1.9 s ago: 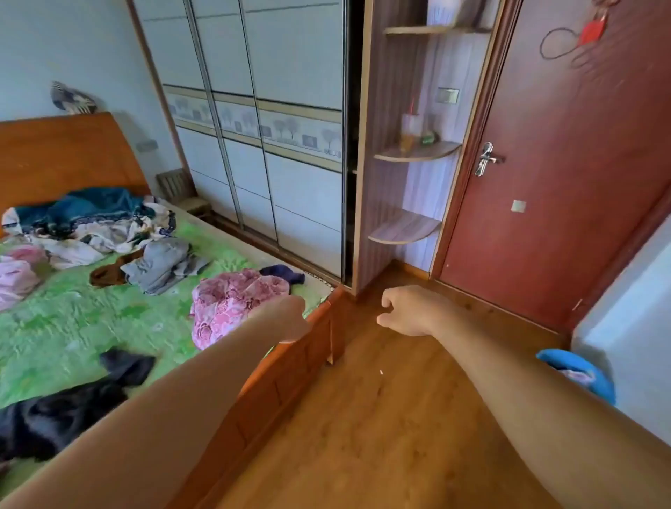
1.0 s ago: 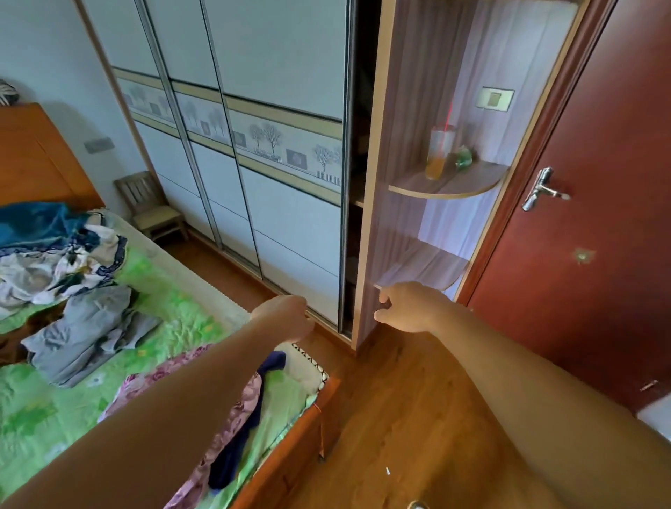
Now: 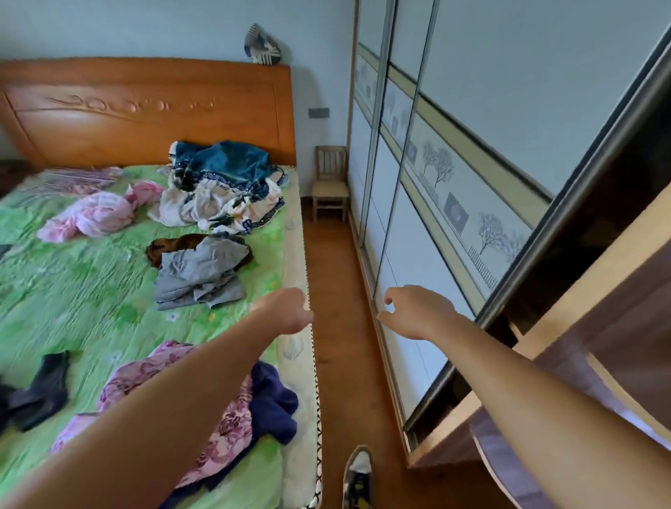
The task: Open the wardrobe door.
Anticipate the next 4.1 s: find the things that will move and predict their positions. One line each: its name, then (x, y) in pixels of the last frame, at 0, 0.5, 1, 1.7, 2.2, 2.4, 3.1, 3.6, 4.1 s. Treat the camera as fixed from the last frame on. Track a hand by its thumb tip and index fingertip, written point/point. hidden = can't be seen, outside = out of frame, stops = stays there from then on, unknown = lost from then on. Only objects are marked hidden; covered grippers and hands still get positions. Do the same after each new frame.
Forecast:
left hand: (308, 311)/(299, 303) (308, 225)/(301, 224) (302, 190)/(294, 189) (307, 153)/(300, 155) (338, 147)/(336, 148) (354, 147)/(354, 149) (398, 184)/(406, 187) (450, 116)/(466, 115) (489, 34)/(508, 29)
right hand: (380, 309)/(387, 303) (360, 225)/(365, 225) (343, 182)/(346, 182) (345, 155)/(346, 156) (363, 148)/(369, 151) (375, 149)/(382, 154) (410, 192)/(424, 201) (457, 121)/(482, 127) (503, 36)/(540, 31)

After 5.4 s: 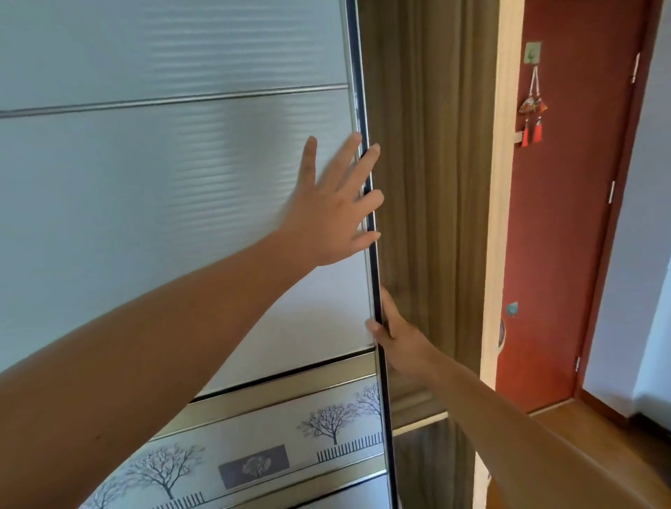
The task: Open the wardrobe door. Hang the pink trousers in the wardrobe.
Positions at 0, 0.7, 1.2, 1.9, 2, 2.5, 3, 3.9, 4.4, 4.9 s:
white sliding wardrobe door with tree pattern: (199, 252) outside outside outside outside outside stops
left hand: (376, 229)/(362, 200) (174, 267)/(154, 208) (55, 286)/(23, 225) (9, 289)/outside (8, 290)/outside (78, 294)/(77, 265) (213, 320)/(208, 319) (358, 432)/(356, 418) outside outside
right hand: (368, 317)/(380, 281) (181, 377)/(200, 359) (66, 414)/(104, 383) (39, 440)/(82, 390) (34, 437)/(80, 384) (116, 398)/(140, 382) (301, 312)/(313, 312) (416, 434)/(437, 431) outside unknown

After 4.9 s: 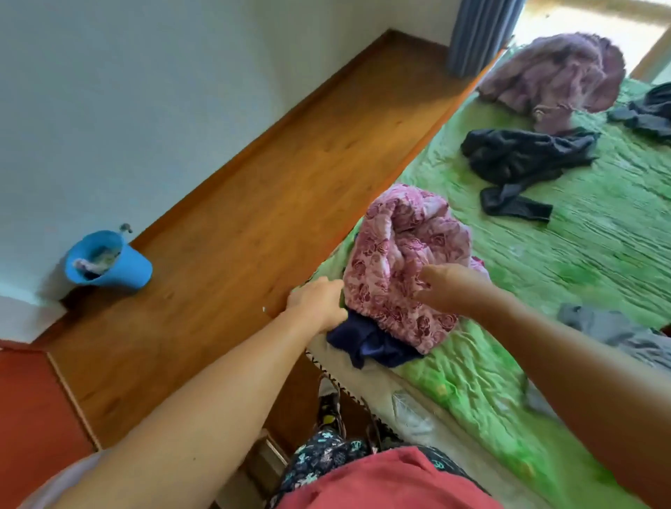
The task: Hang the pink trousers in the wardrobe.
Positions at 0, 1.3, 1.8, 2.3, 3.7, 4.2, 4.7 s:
pink floral trousers: (407, 262) (418, 262) (424, 251) (447, 249) (382, 29) (131, 4) outside
left hand: (342, 308)/(339, 292) (362, 306)/(371, 296) (406, 261)/(413, 251) (410, 216)/(403, 199) outside unknown
right hand: (414, 294)/(424, 286) (420, 342)/(416, 334) (404, 331)/(403, 315) (514, 258)/(522, 256) outside unknown

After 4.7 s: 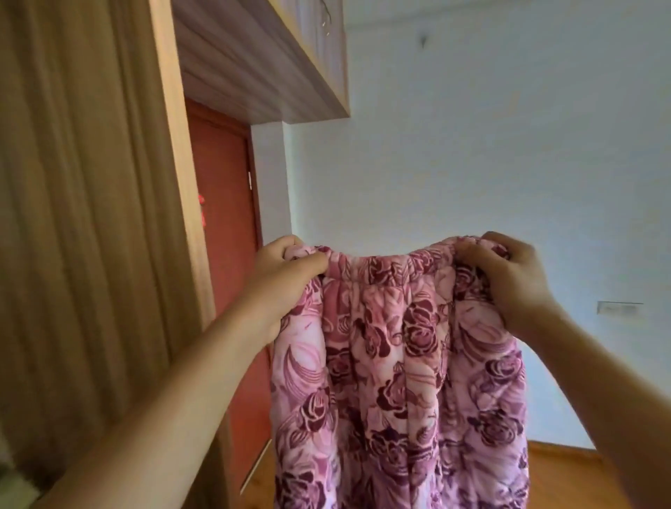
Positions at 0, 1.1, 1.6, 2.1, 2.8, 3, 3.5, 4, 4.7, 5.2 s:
pink floral trousers: (398, 394) outside outside outside outside outside outside stops
left hand: (325, 265)/(302, 269) outside outside unknown
right hand: (458, 245)/(469, 264) (17, 259)/(39, 282) outside outside outside outside outside outside outside unknown

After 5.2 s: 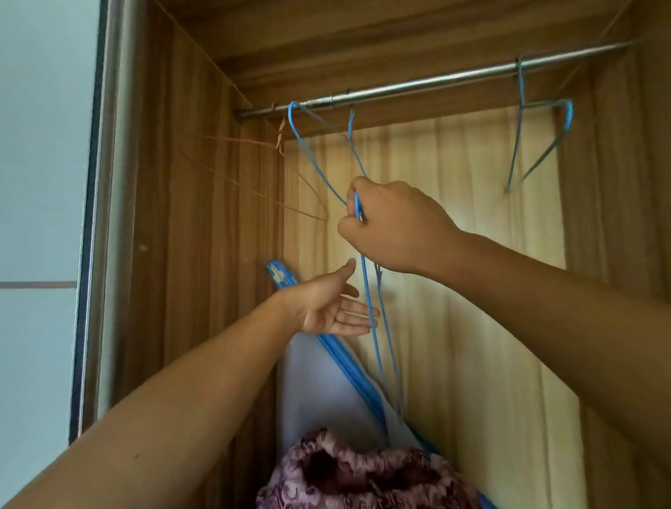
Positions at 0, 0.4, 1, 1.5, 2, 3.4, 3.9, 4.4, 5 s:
pink floral trousers: (367, 483) (367, 483) outside outside outside (471, 345) (518, 273) (526, 227) (578, 251)
blue wire hanger: (377, 299) (341, 362) (391, 367) (396, 390) (379, 400) (443, 215) (457, 129) (460, 87) (519, 112)
left hand: (357, 265)/(362, 299) (346, 331)/(354, 327) (346, 330)/(357, 343) (353, 369)/(360, 387) (377, 392)/(377, 411) (383, 267)/(376, 274) (422, 214)/(409, 214) (476, 150)/(457, 154) (564, 189)/(528, 168)
right hand: (349, 220)/(359, 216) (318, 344)/(324, 316) (435, 475)/(444, 490) (456, 409)/(456, 422) (465, 371)/(463, 364) (556, 205)/(539, 177) (550, 37)/(539, 23) (542, 3)/outside (578, 71)/(566, 72)

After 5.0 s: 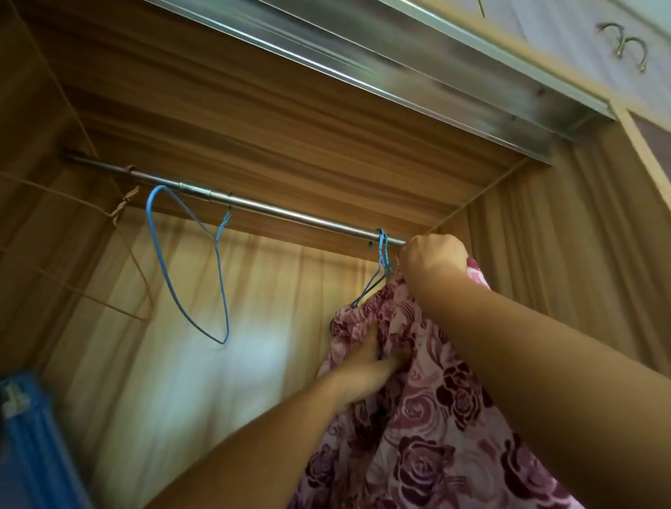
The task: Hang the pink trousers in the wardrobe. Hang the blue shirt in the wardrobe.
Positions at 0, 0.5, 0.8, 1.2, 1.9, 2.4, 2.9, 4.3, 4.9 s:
pink floral trousers: (419, 420) (459, 439) (456, 459) (436, 487) outside outside outside outside outside
blue wire hanger: (382, 273) (411, 280) (411, 283) (411, 286) hidden hidden hidden hidden hidden
left hand: (407, 351)/(379, 319) (458, 364)/(421, 333) (452, 389)/(409, 352) outside/(341, 468) outside outside outside unknown
right hand: (424, 260)/(414, 255) (461, 281)/(452, 274) (450, 290)/(448, 260) (393, 477)/(380, 433) outside outside outside unknown

